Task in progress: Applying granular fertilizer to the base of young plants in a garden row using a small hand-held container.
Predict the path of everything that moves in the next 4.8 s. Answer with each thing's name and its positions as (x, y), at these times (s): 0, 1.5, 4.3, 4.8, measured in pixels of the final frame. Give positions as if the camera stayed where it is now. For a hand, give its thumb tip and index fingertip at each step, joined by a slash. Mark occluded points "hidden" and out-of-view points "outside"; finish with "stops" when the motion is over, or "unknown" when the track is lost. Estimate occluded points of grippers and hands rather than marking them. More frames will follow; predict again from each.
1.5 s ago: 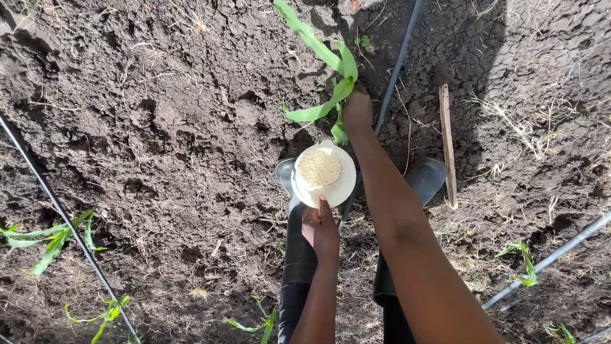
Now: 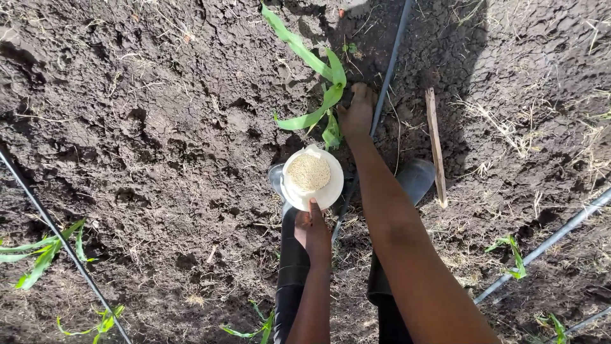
white plastic container of fertilizer granules: (312, 179) (313, 178) outside hidden
flat wooden stick: (436, 146) (436, 146) outside outside
left hand: (315, 201)/(318, 203) (316, 199)/(322, 205) outside unknown
right hand: (341, 105)/(355, 89) (344, 110)/(341, 95) outside outside

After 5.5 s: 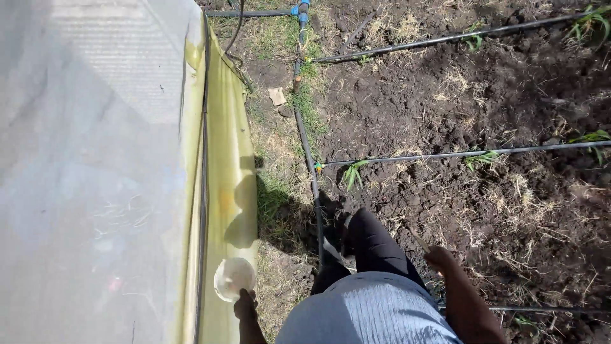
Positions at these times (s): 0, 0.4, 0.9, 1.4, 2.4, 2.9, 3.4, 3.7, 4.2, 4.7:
white plastic container of fertilizer granules: (235, 279) (264, 222) hidden hidden (357, 117) (349, 133) (344, 135) (351, 132) (349, 131) (355, 126)
flat wooden stick: (432, 253) (434, 259) (451, 221) (422, 231) (349, 173) (349, 154) (329, 170) (339, 162) (347, 154) (325, 169)
left hand: (244, 287)/(251, 291) (270, 230)/(267, 234) unknown
right hand: (427, 255)/(425, 256) (427, 257)/(426, 264) (425, 196)/(428, 197) (417, 212)/(414, 222) (339, 178)/(340, 186) (350, 157)/(354, 155) (328, 169)/(333, 170) (342, 161)/(338, 165) (349, 155)/(350, 158) (334, 167)/(335, 171)

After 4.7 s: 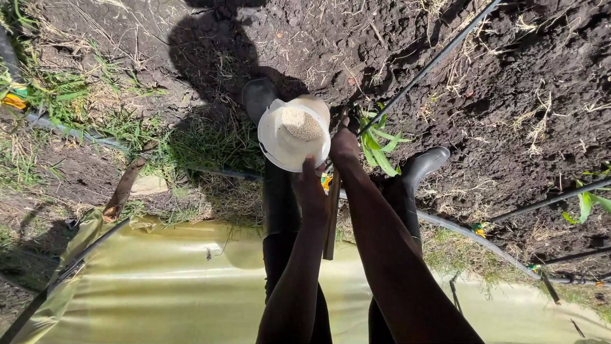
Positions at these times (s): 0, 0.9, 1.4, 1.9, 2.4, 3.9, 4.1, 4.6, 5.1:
white plastic container of fertilizer granules: (295, 134) (293, 125) (295, 127) (293, 126) (293, 125) (301, 122) (308, 121) (326, 120) (331, 126)
flat wooden stick: (335, 186) (351, 201) (335, 185) (338, 190) (347, 200) (364, 195) (357, 233) (315, 202) (315, 202)
right hand: (334, 138)/(340, 130) (337, 150)/(341, 151) (335, 138)/(338, 131) (337, 136)/(338, 138) (345, 143)/(344, 150) (345, 147)/(344, 125) (337, 190)/(329, 167) (350, 142)/(346, 140) (330, 134)/(329, 135)

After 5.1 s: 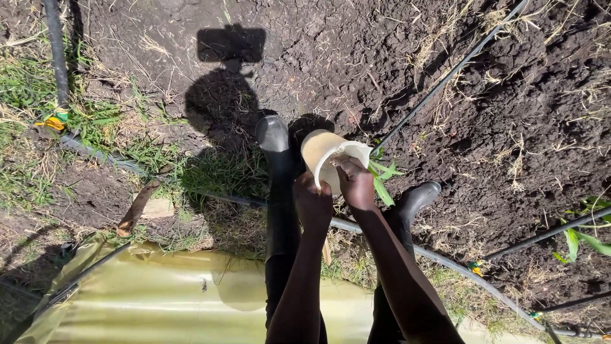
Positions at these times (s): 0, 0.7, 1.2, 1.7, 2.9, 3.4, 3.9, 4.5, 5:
white plastic container of fertilizer granules: (334, 159) (303, 150) (300, 151) (303, 154) (290, 154) (285, 153) (280, 151) (281, 154) (284, 150)
left hand: (321, 182)/(320, 184) (302, 169)/(298, 171) (299, 168)/(296, 175) (301, 169)/(299, 174) (294, 172)/(293, 175) (290, 171)/(290, 173) (302, 176)/(292, 173) (289, 171)/(286, 172) (289, 172)/(287, 173)
right hand: (334, 164)/(332, 165) (338, 160)/(340, 159) (341, 166)/(345, 157) (327, 159)/(338, 144) (332, 162)/(336, 161) (308, 172)/(318, 150) (309, 167)/(318, 155) (324, 144)/(329, 127) (327, 160)/(335, 152)

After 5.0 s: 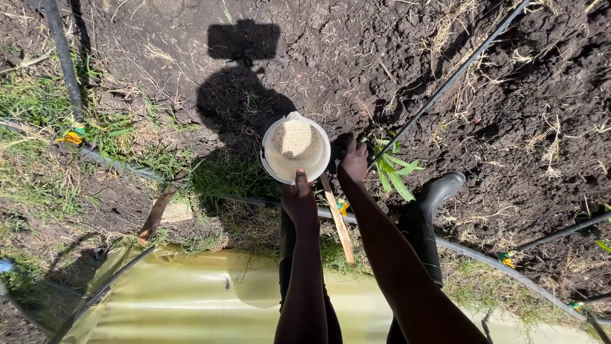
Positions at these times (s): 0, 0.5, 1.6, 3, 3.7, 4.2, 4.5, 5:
white plastic container of fertilizer granules: (296, 148) (299, 151) (280, 151) (147, 275) outside outside outside outside
flat wooden stick: (337, 217) (337, 217) (333, 235) outside outside hidden outside outside
left hand: (302, 171)/(301, 172) (304, 170)/(304, 173) (292, 172)/(298, 177) (177, 297)/(182, 289) outside outside outside outside
right hand: (343, 154)/(351, 146) (343, 161)/(363, 139) (324, 209)/(326, 207) (470, 301)/(455, 295) (588, 218)/(569, 234) outside outside outside

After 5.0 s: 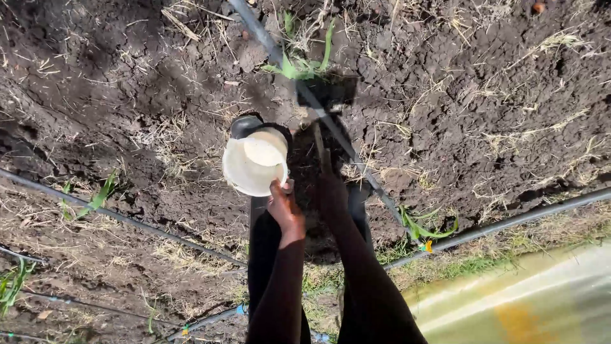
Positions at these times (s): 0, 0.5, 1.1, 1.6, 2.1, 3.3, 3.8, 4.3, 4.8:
white plastic container of fertilizer granules: (256, 162) (273, 153) (256, 150) (242, 150) (233, 148) (215, 155) (210, 152) (212, 148) (215, 152)
flat wooden stick: (327, 182) (350, 178) (361, 148) (327, 164) (315, 158) (326, 142) (341, 153) (335, 163) (323, 168)
left hand: (274, 179)/(281, 181) (288, 169)/(309, 172) (272, 164)/(283, 175) (255, 167)/(275, 172) (246, 161)/(266, 169) (232, 168)/(253, 175) (226, 167)/(245, 175) (229, 164)/(247, 173) (232, 167)/(249, 174)
right hand: (323, 184)/(322, 181) (331, 150)/(333, 141) (347, 147)/(361, 143) (304, 132)/(318, 126) (291, 120)/(296, 119) (301, 96)/(308, 93) (295, 102)/(302, 103) (289, 109)/(296, 113) (292, 120)/(295, 106)

